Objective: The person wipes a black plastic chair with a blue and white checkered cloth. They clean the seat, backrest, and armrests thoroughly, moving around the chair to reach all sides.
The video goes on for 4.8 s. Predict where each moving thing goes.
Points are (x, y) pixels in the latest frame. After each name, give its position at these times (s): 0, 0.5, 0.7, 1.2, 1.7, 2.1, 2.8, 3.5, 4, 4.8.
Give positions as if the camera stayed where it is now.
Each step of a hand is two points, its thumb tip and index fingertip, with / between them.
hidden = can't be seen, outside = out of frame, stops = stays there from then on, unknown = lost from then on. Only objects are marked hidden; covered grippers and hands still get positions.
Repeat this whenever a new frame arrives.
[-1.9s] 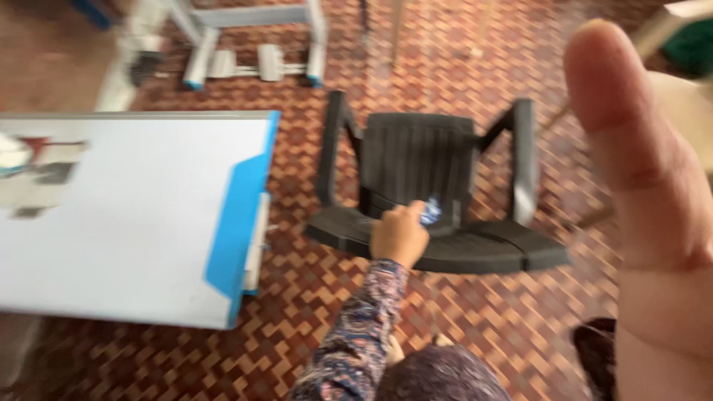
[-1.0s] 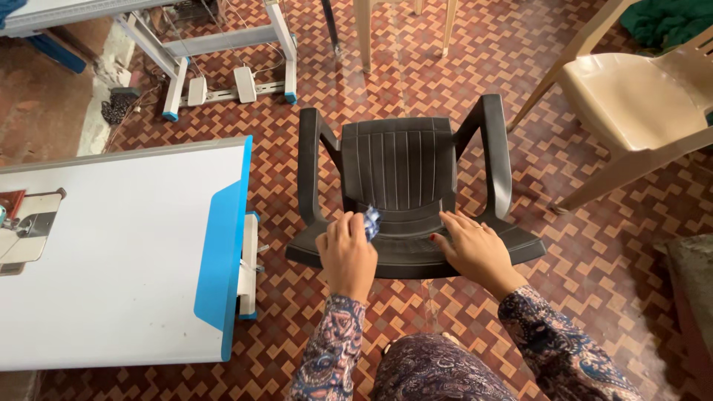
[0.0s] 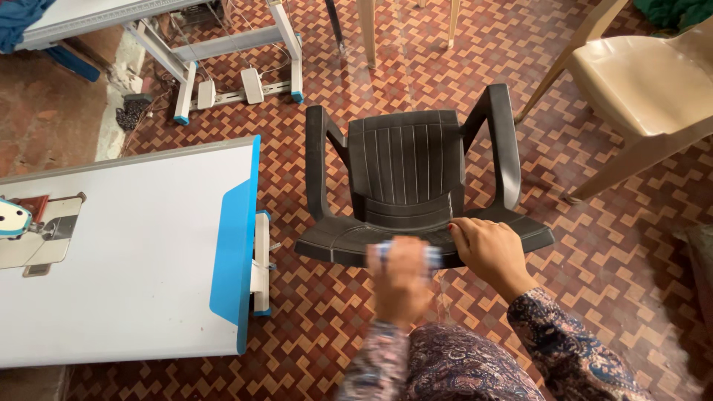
black plastic chair: (410, 198) (404, 201) (404, 193) (388, 193) (389, 201) (417, 199) (441, 197) (425, 205) (416, 197) (393, 156)
blue and white checkered cloth: (410, 256) (420, 266) (353, 255) (362, 248) (416, 246) (470, 240) (502, 258) (471, 259) (397, 255) (313, 144)
left hand: (425, 266)/(415, 242) (426, 279)/(427, 255) (383, 262)/(375, 240) (383, 258)/(379, 240) (425, 255)/(417, 251) (480, 246)/(469, 240) (499, 277)/(511, 242) (470, 276)/(472, 244) (410, 267)/(404, 237) (323, 160)/(322, 143)
right hand: (455, 227)/(457, 224) (472, 240)/(473, 239) (490, 235)/(491, 230) (479, 220)/(484, 227) (480, 222)/(485, 228) (493, 220)/(501, 228) (535, 244)/(526, 215) (524, 255)/(511, 226) (470, 270)/(485, 230) (396, 228)/(410, 199)

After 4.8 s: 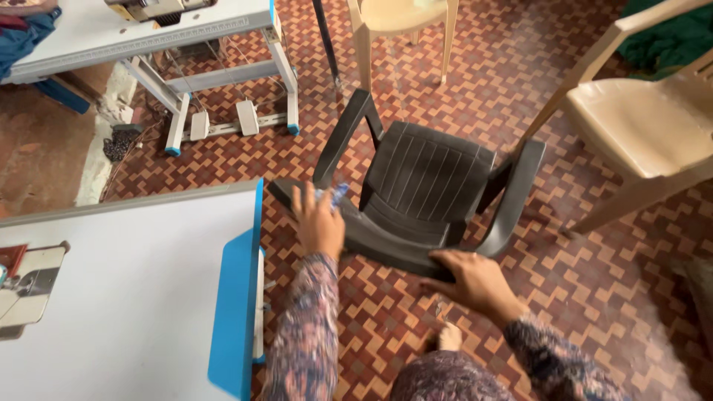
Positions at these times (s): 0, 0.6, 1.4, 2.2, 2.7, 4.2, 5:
black plastic chair: (412, 206) (391, 130) (385, 98) (382, 85) (408, 99) (492, 134) (491, 131)
blue and white checkered cloth: (330, 197) (382, 193) (299, 136) (415, 137) (462, 154) (533, 226) (502, 140)
left hand: (341, 214)/(339, 196) (380, 194)/(376, 185) (296, 141)/(292, 131) (418, 142)/(409, 140) (466, 163)/(455, 161) (536, 231)/(540, 235) (511, 145)/(496, 140)
right hand: (424, 288)/(434, 254) (383, 239)/(381, 210) (436, 158)/(427, 132) (451, 117)/(432, 99) (480, 122)/(459, 114) (494, 138)/(466, 127) (527, 130)/(484, 126)

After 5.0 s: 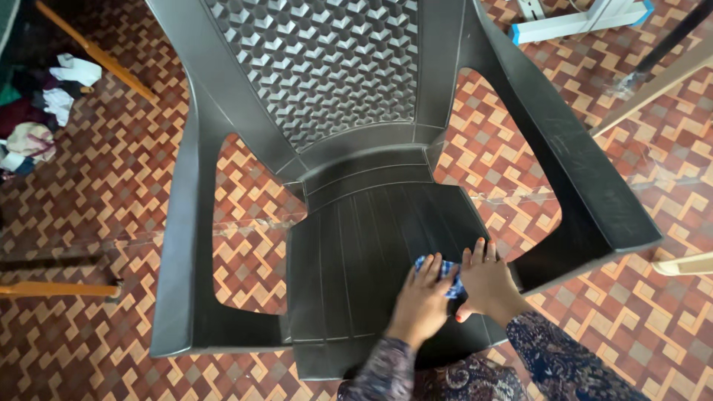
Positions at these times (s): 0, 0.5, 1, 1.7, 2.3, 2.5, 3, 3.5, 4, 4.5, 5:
blue and white checkered cloth: (439, 275) (444, 253) (450, 249) (380, 235) (354, 258) (395, 274) (350, 292) (334, 291) (407, 257) (565, 214) (551, 210)
left hand: (430, 290)/(437, 263) (435, 272)/(444, 241) (441, 271)/(459, 241) (382, 251)/(391, 226) (373, 282)/(373, 251) (402, 294)/(403, 262) (363, 313)/(359, 279) (344, 307)/(345, 279) (405, 273)/(403, 252) (552, 232)/(580, 202) (548, 234)/(570, 206)
right hand: (463, 323)/(470, 248) (462, 323)/(470, 251) (464, 324)/(473, 256) (465, 322)/(473, 246) (463, 321)/(472, 245) (464, 323)/(472, 246) (464, 323)/(471, 246) (469, 287)/(469, 246) (530, 210)/(589, 160) (529, 242)/(561, 207) (524, 237)/(547, 229)

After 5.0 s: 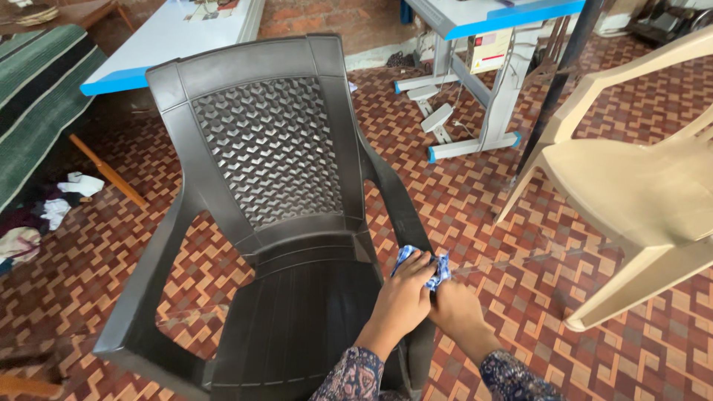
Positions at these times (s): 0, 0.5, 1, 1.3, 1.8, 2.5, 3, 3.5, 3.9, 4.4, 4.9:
black plastic chair: (301, 251) (298, 256) (301, 242) (302, 246) (304, 250) (300, 257) (304, 257) (304, 257) (304, 258) (314, 252) (332, 251)
blue and white checkered cloth: (422, 266) (415, 250) (415, 219) (423, 241) (410, 223) (417, 240) (429, 269) (425, 266) (433, 287) (443, 295) (401, 310)
left hand: (422, 284)/(434, 264) (412, 263)/(424, 247) (413, 234)/(424, 219) (415, 253)/(429, 239) (408, 238)/(421, 221) (411, 253)/(424, 233) (425, 285)/(439, 266) (428, 295)/(439, 278) (425, 307)/(440, 285) (444, 319)/(456, 289) (395, 328)/(410, 305)
right hand: (423, 296)/(441, 290) (412, 278)/(427, 249) (403, 274)/(430, 240) (408, 277)/(426, 248) (409, 277)/(433, 243) (434, 258)/(440, 241) (445, 257)/(436, 262) (445, 258)/(434, 265) (445, 257)/(435, 262) (462, 276)/(449, 281) (430, 307)/(410, 305)

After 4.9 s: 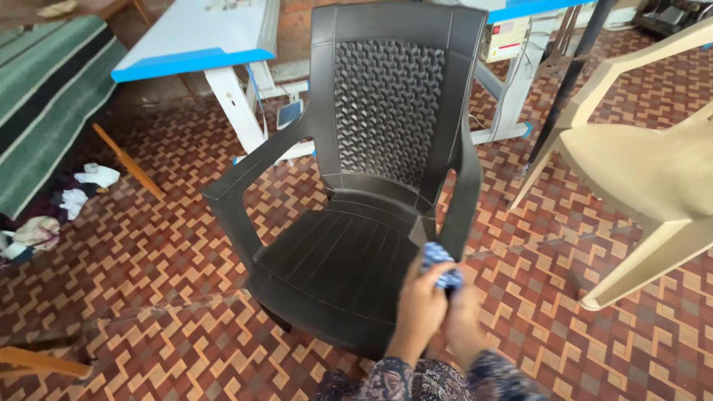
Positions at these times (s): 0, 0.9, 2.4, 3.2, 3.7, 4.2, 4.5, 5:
black plastic chair: (373, 212) (347, 224) (339, 239) (347, 244) (343, 252) (340, 244) stops
blue and white checkered cloth: (441, 265) (306, 301) (320, 330) (245, 333) (316, 329) (290, 334) (274, 332) (317, 330)
left hand: (435, 283)/(450, 260) (288, 315)/(284, 305) (325, 344)/(318, 327) (264, 342)/(257, 315) (329, 340)/(320, 307) (311, 340)/(302, 312) (292, 341)/(281, 316) (330, 346)/(320, 314)
right hand: (462, 271)/(441, 270) (358, 294)/(379, 266) (352, 341)/(363, 302) (349, 344)/(370, 305) (349, 345)/(366, 307) (349, 345)/(367, 305) (346, 344)/(366, 305) (344, 344)/(360, 305)

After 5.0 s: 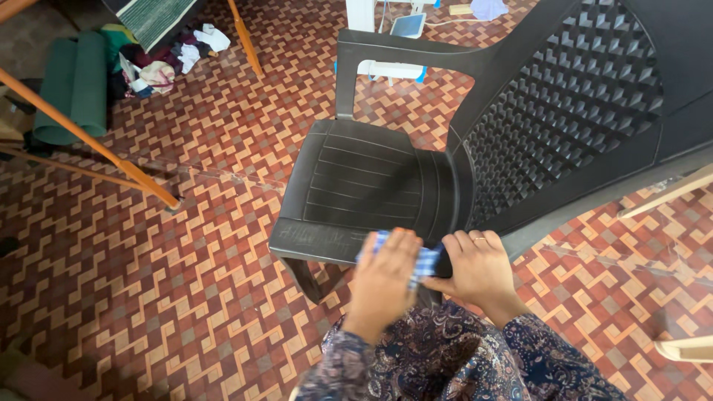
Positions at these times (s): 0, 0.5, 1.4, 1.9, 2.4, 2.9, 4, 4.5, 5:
blue and white checkered cloth: (401, 255) (385, 250) (347, 245) (367, 247) (366, 248) (384, 252) (370, 251) (360, 248) (344, 235)
left hand: (410, 274)/(409, 241) (402, 268)/(396, 232) (369, 259)/(364, 231) (378, 261)/(373, 228) (375, 263)/(373, 231) (398, 268)/(395, 233) (382, 266)/(378, 230) (375, 263)/(368, 230) (366, 248)/(355, 218)
right hand: (421, 278)/(450, 248) (420, 278)/(449, 247) (444, 251)/(444, 242) (443, 251)/(442, 241) (434, 241)/(445, 249) (436, 231)/(449, 248) stops

